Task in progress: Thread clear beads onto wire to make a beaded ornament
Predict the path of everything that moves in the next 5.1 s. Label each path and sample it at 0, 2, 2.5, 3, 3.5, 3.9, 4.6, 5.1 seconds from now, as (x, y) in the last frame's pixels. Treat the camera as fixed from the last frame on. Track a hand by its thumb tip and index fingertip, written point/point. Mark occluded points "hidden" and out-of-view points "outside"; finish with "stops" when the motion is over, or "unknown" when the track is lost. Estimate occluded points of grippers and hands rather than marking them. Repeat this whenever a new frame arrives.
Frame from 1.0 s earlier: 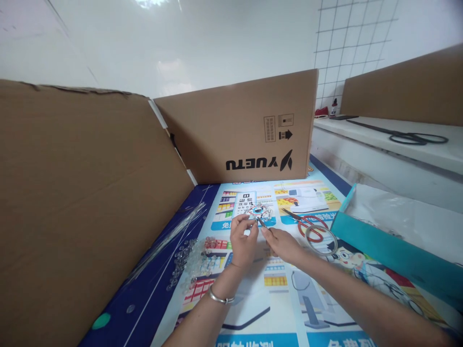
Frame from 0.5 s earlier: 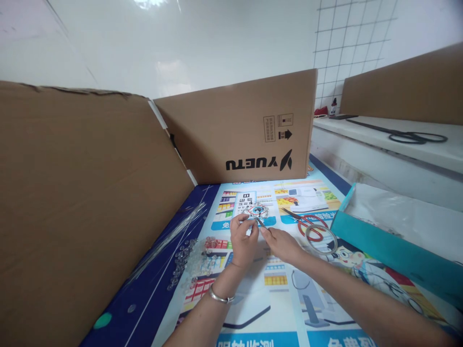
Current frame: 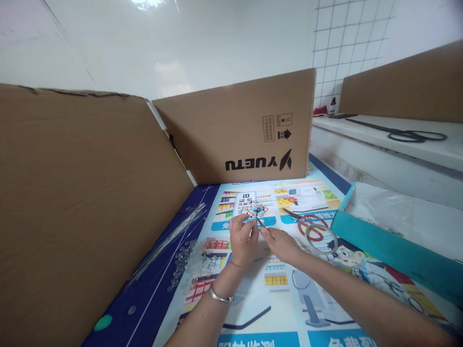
clear bead and wire ornament: (253, 211) (254, 213) (246, 213) (257, 220) (257, 222) (260, 226) (258, 227) (260, 230)
small pliers: (263, 226) (261, 225) (278, 221) hidden hidden hidden hidden hidden
left hand: (254, 225)/(258, 223) (253, 224)/(256, 223) (237, 215)/(238, 214) (248, 222)/(247, 222) (247, 220)/(246, 219) (250, 222)/(249, 222) (248, 222)/(246, 223) (249, 227)/(250, 211)
right hand: (263, 228)/(266, 242) (262, 227)/(268, 244) (280, 224)/(280, 214) (269, 229)/(269, 212) (272, 226)/(270, 217) (272, 227)/(271, 221) (272, 227)/(276, 225) (273, 227)/(277, 224)

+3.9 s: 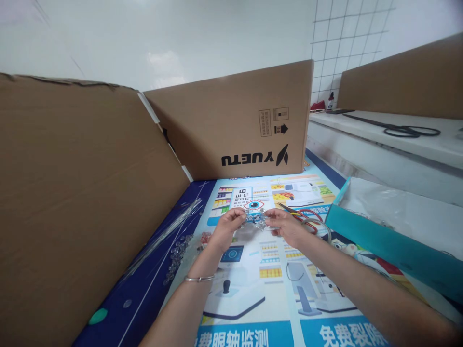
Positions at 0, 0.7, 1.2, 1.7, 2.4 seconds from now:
left hand: (246, 216)/(244, 216) (243, 216)/(242, 217) (244, 221)/(246, 205) (249, 224)/(253, 220) (250, 227)/(253, 214)

